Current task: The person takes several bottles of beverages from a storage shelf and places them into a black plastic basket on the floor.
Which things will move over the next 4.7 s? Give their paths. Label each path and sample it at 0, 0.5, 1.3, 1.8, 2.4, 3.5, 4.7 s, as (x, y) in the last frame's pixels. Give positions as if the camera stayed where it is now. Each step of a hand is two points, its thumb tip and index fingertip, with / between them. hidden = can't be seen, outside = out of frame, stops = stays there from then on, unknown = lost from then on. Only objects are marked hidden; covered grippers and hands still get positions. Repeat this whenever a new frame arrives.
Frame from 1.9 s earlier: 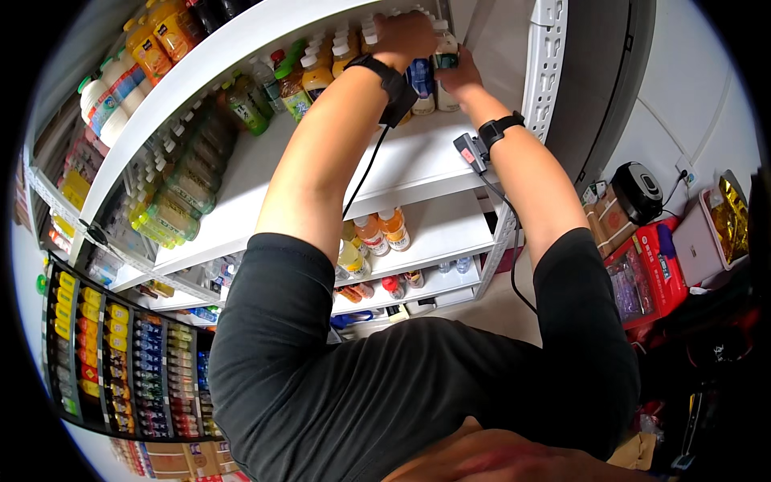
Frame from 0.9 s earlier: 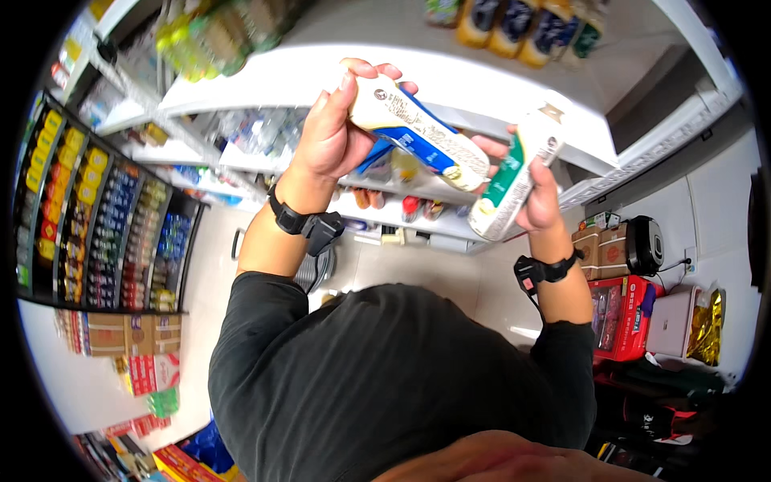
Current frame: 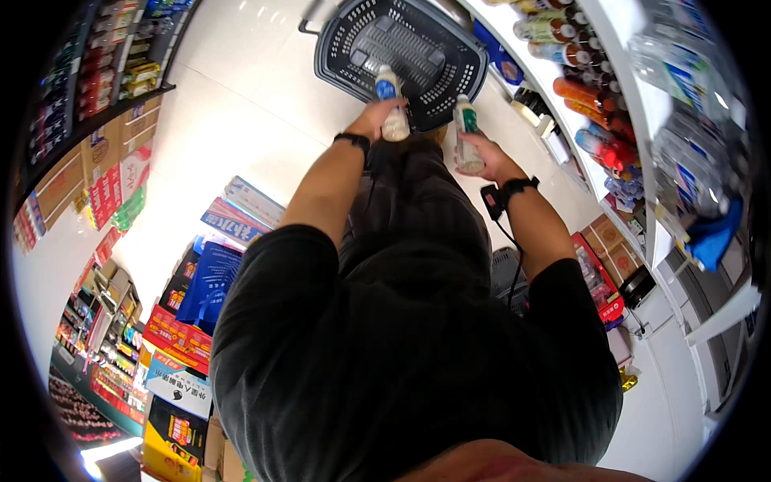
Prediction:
white bottle with blue label: (390, 104) (397, 106) (424, 95) (418, 96) stops
white bottle with green label: (466, 133) (451, 131) (438, 108) (435, 101) stops
left hand: (402, 102)/(401, 106) (411, 98)/(402, 103) (419, 120)/(421, 121) (316, 177)/(315, 178) (586, 243)/(578, 234) unknown
right hand: (460, 135)/(460, 135) (449, 125)/(448, 135) (429, 121)/(435, 115) (499, 162)/(493, 154) (674, 333)/(676, 329) unknown

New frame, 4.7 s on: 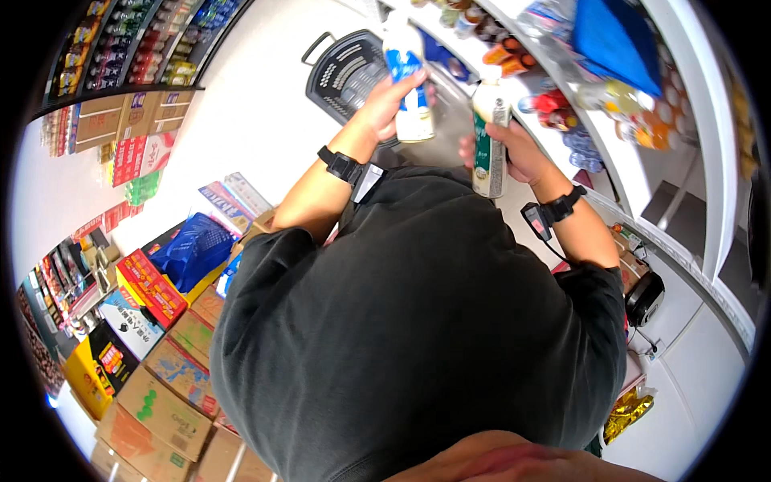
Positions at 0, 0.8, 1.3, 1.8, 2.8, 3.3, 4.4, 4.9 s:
white bottle with blue label: (407, 78) (373, 108) (373, 105) stops
white bottle with green label: (489, 135) (402, 106) (406, 102) (400, 111) stops
left hand: (421, 79)/(427, 79) (377, 119)/(366, 122) (376, 125)/(365, 119) (315, 170)/(315, 171) unknown
right hand: (487, 129)/(474, 122) (402, 116)/(403, 122) (402, 118)/(408, 113) (429, 141)/(428, 136) unknown

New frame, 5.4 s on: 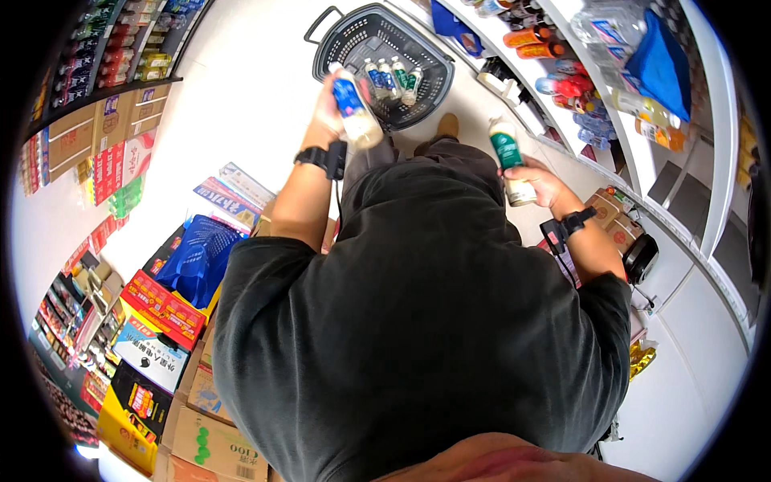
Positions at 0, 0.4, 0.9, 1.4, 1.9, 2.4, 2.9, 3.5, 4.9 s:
white bottle with blue label: (354, 108) (384, 114) (354, 68) stops
white bottle with green label: (510, 160) (440, 105) (414, 72) (409, 85) stops
yellow bottle with navy label: (752, 191) (752, 191) (752, 191) (752, 191) (752, 191) (752, 191) hidden hidden (442, 115)
left hand: (338, 71)/(359, 77) (389, 111)/(395, 120) (362, 78)/(362, 82) (352, 115)/(356, 116) (316, 83)/(319, 86) (584, 140)/(583, 137) unknown
right hand: (509, 171)/(503, 161) (435, 110)/(441, 103) (412, 79)/(424, 75) (412, 98)/(406, 91) (546, 172)/(550, 159) (619, 218)/(626, 210) unknown

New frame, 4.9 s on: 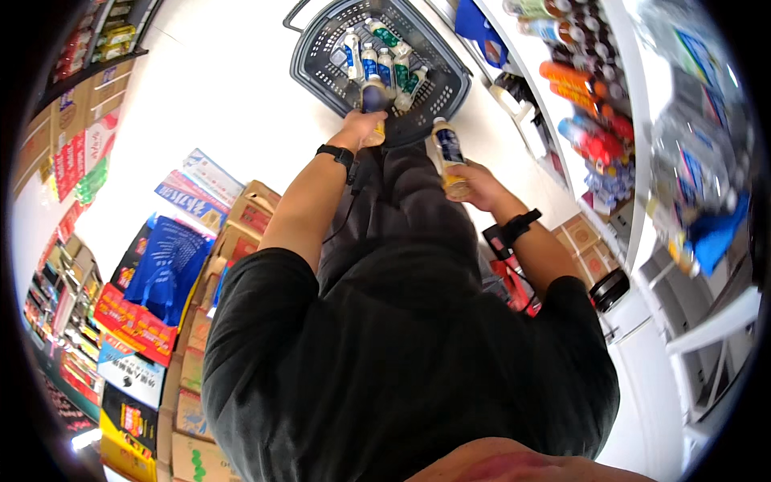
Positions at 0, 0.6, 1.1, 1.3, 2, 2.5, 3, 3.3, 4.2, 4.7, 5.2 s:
yellow bottle with navy label: (373, 111) (369, 64) (365, 58) (365, 58) (365, 58) (365, 58) (365, 58) (365, 58) (365, 58) (365, 58) hidden
yellow bottle with navy label: (451, 158) (413, 82) (397, 79) (397, 79) (397, 79) (397, 79) (397, 79) (397, 79) (397, 79) (397, 79) hidden
yellow bottle with navy label: hidden hidden hidden hidden hidden hidden hidden (675, 457) (370, 98) (347, 57) (346, 55)
yellow bottle with navy label: hidden hidden hidden hidden hidden hidden (740, 332) (682, 419) (458, 130) (414, 83) (388, 65)
left hand: (385, 114)/(376, 115) (369, 93)/(355, 81) (316, 152)/(318, 153) (350, 124)/(353, 125) (706, 370)/(714, 361) unknown
right hand: (450, 168)/(446, 164) (401, 89)/(411, 91) (486, 151)/(480, 138) (578, 237)/(579, 221) (677, 378)/(681, 377) unknown

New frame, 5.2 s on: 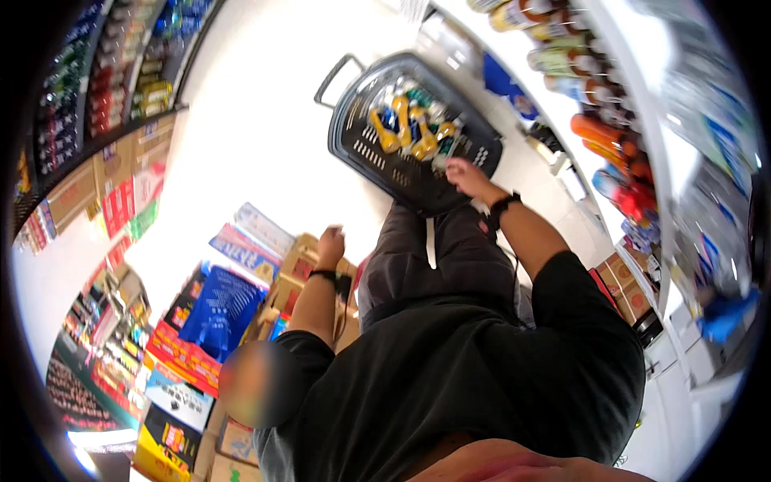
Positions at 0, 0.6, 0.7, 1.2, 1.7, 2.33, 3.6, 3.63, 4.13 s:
yellow bottle with navy label: hidden hidden hidden hidden hidden hidden (405, 141) (404, 136) (389, 119)
yellow bottle with navy label: hidden hidden hidden hidden hidden hidden (465, 168) (465, 165) (459, 146)
left hand: (340, 232)/(339, 228) (458, 181)/(446, 174) (561, 267)/(551, 257) unknown
right hand: (449, 178)/(445, 164) (613, 360)/(620, 354) (631, 377)/(638, 372) unknown

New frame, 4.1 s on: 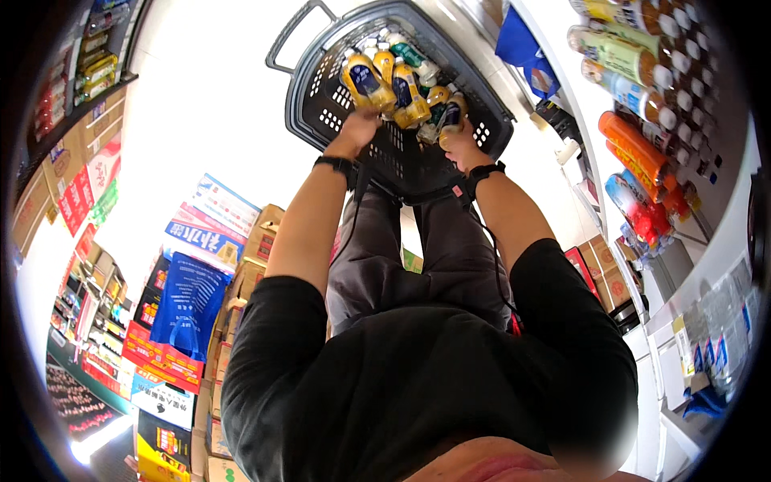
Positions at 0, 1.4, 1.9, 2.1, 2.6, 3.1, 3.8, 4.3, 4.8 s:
yellow bottle with navy label: (452, 117) hidden hidden hidden hidden hidden (437, 126) (437, 126) hidden
yellow bottle with navy label: hidden hidden hidden hidden hidden hidden (346, 240) (406, 143) (400, 139)
yellow bottle with navy label: hidden hidden hidden hidden hidden hidden (492, 334) (466, 190) (439, 99)

